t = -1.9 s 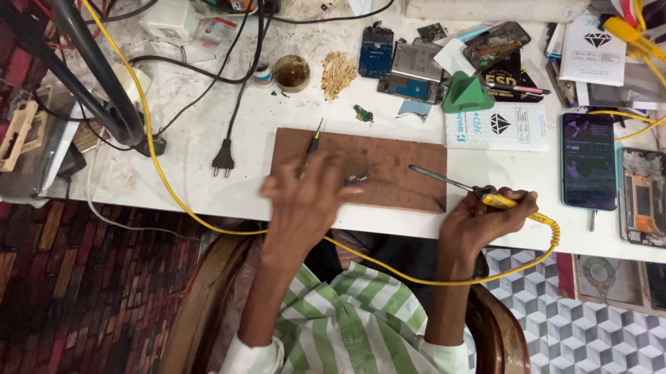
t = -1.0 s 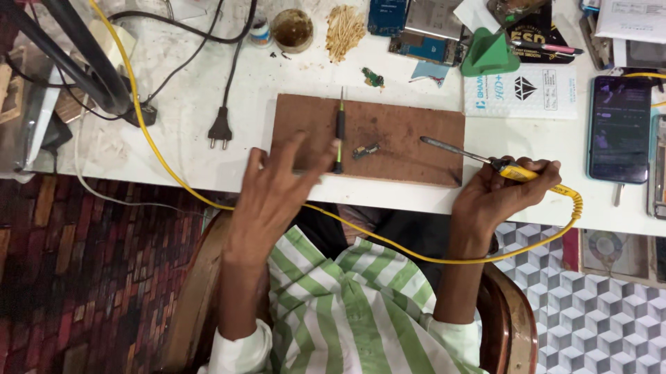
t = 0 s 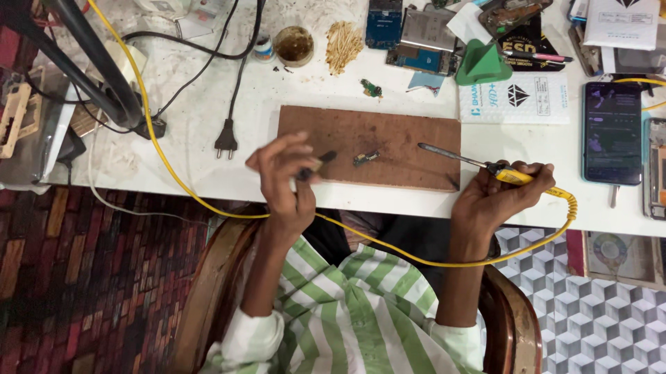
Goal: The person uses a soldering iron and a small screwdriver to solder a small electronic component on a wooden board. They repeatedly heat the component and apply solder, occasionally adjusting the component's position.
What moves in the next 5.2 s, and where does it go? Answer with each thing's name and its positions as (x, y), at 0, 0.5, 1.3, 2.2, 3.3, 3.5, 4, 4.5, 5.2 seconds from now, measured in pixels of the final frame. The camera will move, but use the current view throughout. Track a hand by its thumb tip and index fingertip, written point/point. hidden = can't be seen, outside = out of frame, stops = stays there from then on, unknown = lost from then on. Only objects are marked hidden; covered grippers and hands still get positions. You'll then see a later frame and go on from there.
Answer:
yellow soldering iron: (499, 173) (499, 173) (496, 172) (493, 176) (435, 75) (411, 47) (345, 47) (333, 43) (533, 132)
small black and green screwdriver: (321, 162) (332, 148) (346, 124) (352, 118) (339, 123) (338, 116) (336, 117) (341, 115) (334, 115)
small circuit board component: (365, 158) (366, 154) (354, 150) stops
left hand: (308, 165)/(313, 157) (326, 144)/(334, 134) (344, 122)/(360, 109) (347, 117)/(367, 102) (342, 117)/(349, 102) (337, 115)/(345, 100) (337, 112)/(343, 98) (340, 115)/(344, 92) (330, 110)/(335, 94)
right hand: (556, 174)/(526, 177) (554, 172)/(525, 176) (552, 171)/(523, 175) (549, 172)/(519, 177) (450, 83)/(444, 65) (416, 53)/(409, 34) (354, 59)/(344, 32) (340, 53)/(330, 29) (546, 152)/(538, 136)

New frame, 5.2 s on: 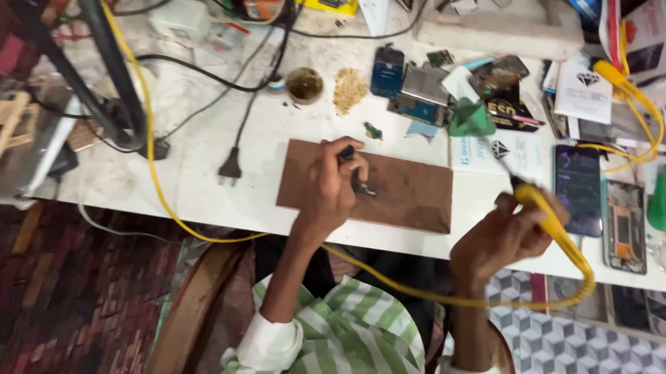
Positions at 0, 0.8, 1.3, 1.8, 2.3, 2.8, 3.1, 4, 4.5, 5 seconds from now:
yellow soldering iron: (528, 193) (467, 227) (463, 224) (465, 223) (465, 222) (464, 226) (462, 224) stops
right hand: (540, 213)/(530, 197) (495, 224)/(477, 226) (490, 217)/(470, 224) (492, 216)/(473, 225) (491, 217)/(473, 227) (490, 220)/(470, 226) (487, 216)/(468, 223) (482, 218)/(465, 226) stops

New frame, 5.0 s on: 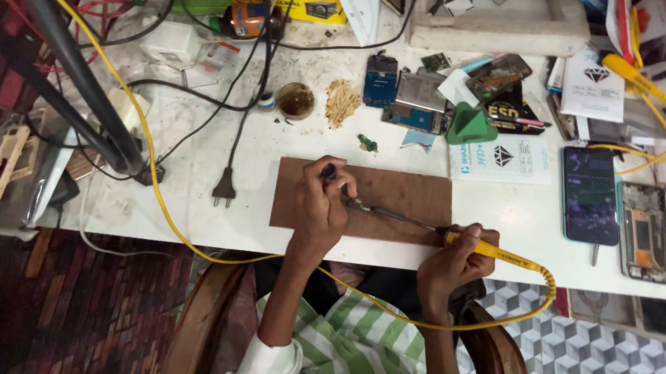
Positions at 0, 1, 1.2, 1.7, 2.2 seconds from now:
yellow soldering iron: (454, 238) (456, 236) (457, 230) (475, 191) (360, 95)
small black and green screwdriver: (332, 178) (330, 180) (325, 181) (322, 182) (319, 185)
left hand: (338, 173)/(339, 161) (335, 176)/(338, 163) (333, 178)/(336, 162) (325, 180)/(328, 163) (324, 183)/(325, 166)
right hand: (480, 228)/(462, 240) (481, 228)/(461, 237) (482, 223)/(463, 233) (494, 189)/(483, 188) (359, 102)/(358, 87)

